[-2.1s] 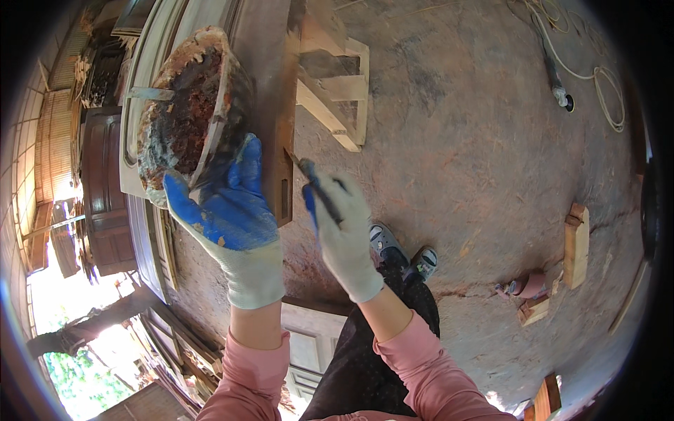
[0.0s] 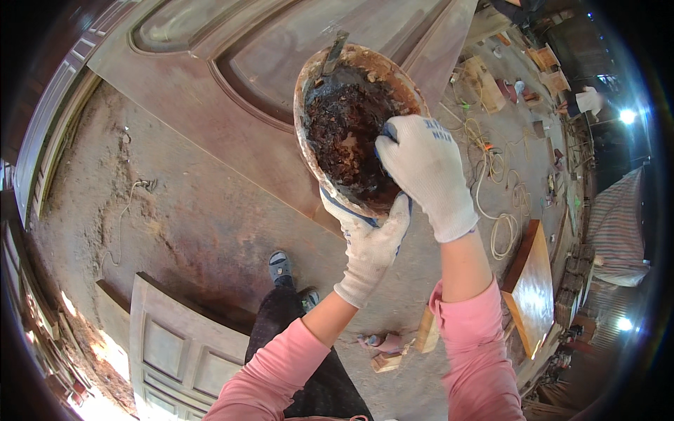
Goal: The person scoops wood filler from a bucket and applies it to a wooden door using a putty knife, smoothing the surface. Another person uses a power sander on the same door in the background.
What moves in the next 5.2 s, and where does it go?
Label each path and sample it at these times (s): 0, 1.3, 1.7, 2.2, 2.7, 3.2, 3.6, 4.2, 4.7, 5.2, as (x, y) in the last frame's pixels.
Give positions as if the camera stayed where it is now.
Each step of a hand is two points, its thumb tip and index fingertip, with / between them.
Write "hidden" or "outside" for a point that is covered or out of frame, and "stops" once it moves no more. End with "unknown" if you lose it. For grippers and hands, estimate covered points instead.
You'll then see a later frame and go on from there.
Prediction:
round bucket of brown wood filler: (358, 126) (361, 122) (353, 122) (349, 118) (365, 120) (370, 133) (370, 132) (370, 135) (370, 132) (377, 140)
narrow metal putty knife: hidden (368, 138) (411, 145) (455, 163) (370, 217) (351, 214) (337, 210) (338, 211) (339, 212) (344, 209)
left hand: (404, 203)/(345, 171) (398, 201)/(332, 166) (387, 183)/(326, 161) (362, 168)/(324, 150) (351, 145)/(344, 120) (366, 155)/(349, 110) (368, 158)/(347, 109) (370, 160)/(348, 111) (370, 156)/(345, 112) (373, 168)/(353, 120)
right hand: (385, 136)/(395, 139) (388, 135)/(388, 136) (432, 143)/(426, 154) (477, 171)/(468, 173) (376, 231)/(371, 214) (347, 235)/(357, 217) (322, 241)/(340, 220) (332, 239)/(342, 217) (333, 243)/(339, 223) (336, 238)/(345, 216)

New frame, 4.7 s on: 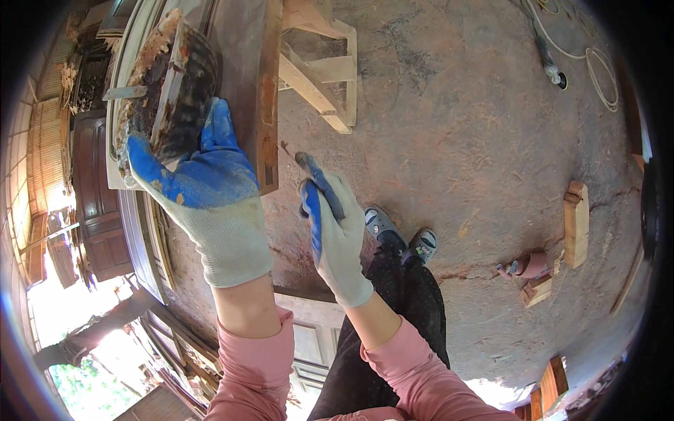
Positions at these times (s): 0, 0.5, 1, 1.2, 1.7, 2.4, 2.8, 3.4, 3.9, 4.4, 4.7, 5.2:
narrow metal putty knife: (293, 156) (280, 153) (270, 175) (267, 179) (267, 194) (288, 180) (252, 214) (261, 186) (275, 203) (257, 178) (281, 144) (262, 170)
left hand: (133, 137)/(148, 106) (134, 145)/(151, 105) (135, 138)/(147, 104) (133, 135)/(148, 100) (120, 142)/(145, 94) (119, 142)/(153, 97) (123, 145)/(153, 96) (121, 150)/(156, 95) (118, 158)/(168, 88) (129, 144)/(153, 101) (127, 145)/(157, 97) (125, 149)/(154, 98)
right hand: (308, 195)/(305, 167) (294, 190)/(290, 157) (288, 214)/(279, 180) (284, 220)/(277, 186) (291, 205)/(278, 199) (304, 193)/(299, 189) (255, 256)/(256, 226) (269, 232)/(270, 193) (292, 246)/(294, 205) (276, 223)/(274, 189) (287, 185)/(291, 149) (274, 220)/(276, 185)

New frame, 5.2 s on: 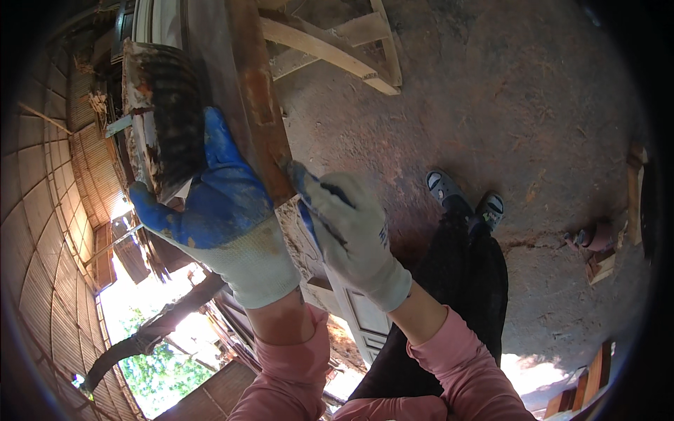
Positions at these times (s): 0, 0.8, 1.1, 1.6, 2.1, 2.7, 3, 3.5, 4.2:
narrow metal putty knife: (284, 166) (307, 183) (291, 200) (300, 143) (285, 164) (299, 199) (314, 205) (299, 110) (304, 94)
right hand: (307, 218)/(301, 181) (328, 234)/(326, 190) (309, 249)/(299, 216) (323, 198)/(319, 151) (314, 212)/(302, 176) (325, 240)/(311, 210) (343, 228)/(333, 190) (320, 150)/(319, 112) (345, 128)/(331, 101)

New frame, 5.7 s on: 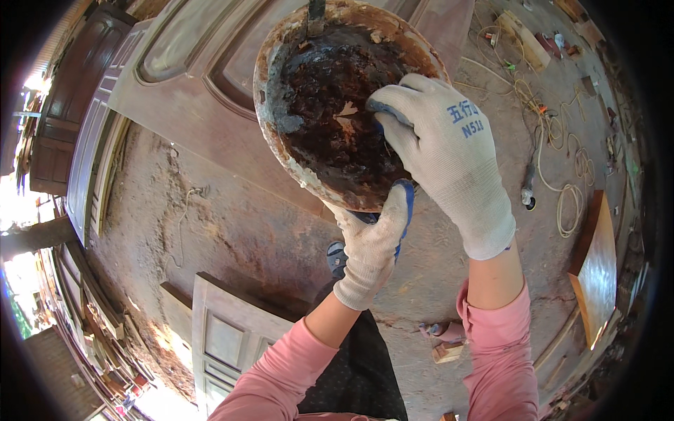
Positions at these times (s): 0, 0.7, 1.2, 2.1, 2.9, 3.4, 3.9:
round bucket of brown wood filler: (348, 103) (353, 106) (356, 105) (364, 100) (347, 101) (362, 105) (354, 102)
narrow metal putty knife: (363, 109) (370, 110) (374, 111) (367, 132) (447, 173) (388, 187) (358, 191)
left hand: (399, 190)/(340, 168) (411, 197)/(343, 166) (415, 188)/(349, 162) (430, 193)/(354, 157) (326, 151)/(334, 121) (338, 156)/(316, 103) (332, 154)/(307, 106)
right hand: (388, 115)/(388, 107) (391, 118)/(399, 112) (394, 117)/(402, 116) (383, 125)/(399, 123) (457, 192)/(448, 178) (390, 209)/(392, 190) (359, 217)/(367, 196)

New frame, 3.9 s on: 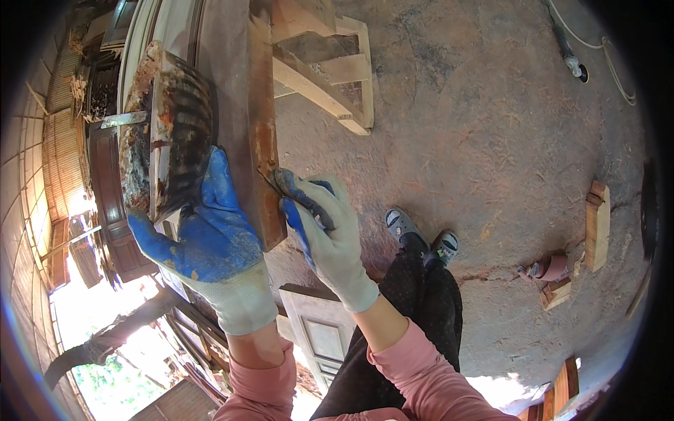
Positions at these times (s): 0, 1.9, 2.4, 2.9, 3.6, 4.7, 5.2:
narrow metal putty knife: (272, 182) (281, 193) (277, 200) (272, 190) (282, 195) (278, 137) (318, 226)
left hand: (132, 213)/(155, 161) (127, 224)/(154, 163) (128, 214)/(154, 155) (129, 216)/(157, 157) (127, 214)/(155, 156) (136, 214)/(154, 163) (152, 209)/(165, 163)
right hand: (290, 207)/(286, 180) (306, 215)/(302, 192) (305, 223)/(299, 196) (293, 221)/(285, 193) (306, 229)/(300, 204) (296, 171)/(296, 147) (344, 243)/(338, 226)

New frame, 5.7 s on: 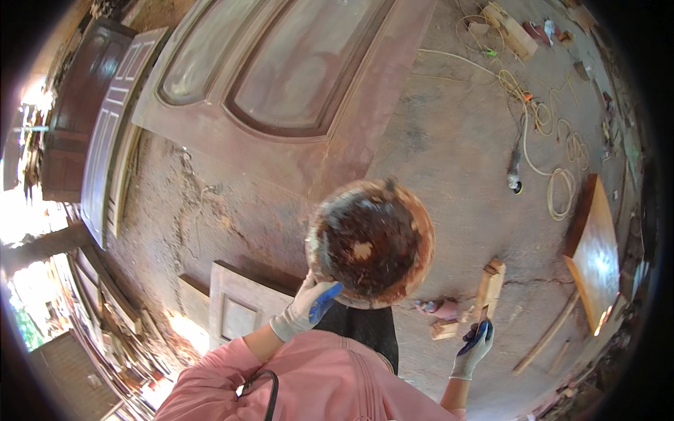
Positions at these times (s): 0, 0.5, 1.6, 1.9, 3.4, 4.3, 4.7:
round bucket of brown wood filler: (370, 243) (410, 268) (475, 107) (479, 70) (555, 44) (557, 32) (552, 20)
narrow metal putty knife: (483, 315) (441, 278) (511, 117) (512, 76) (566, 57) (569, 41) (564, 28)
left hand: (329, 282)/(330, 264) (370, 302)/(365, 248) (471, 144)/(441, 125) (480, 105)/(450, 90) (433, 21)/outside outside outside
right hand: (485, 320)/(482, 316) (450, 291)/(455, 279) (560, 161)/(556, 150) (526, 105)/(512, 99) (564, 60)/(561, 57) (569, 45)/(565, 44) (565, 33)/(561, 32)

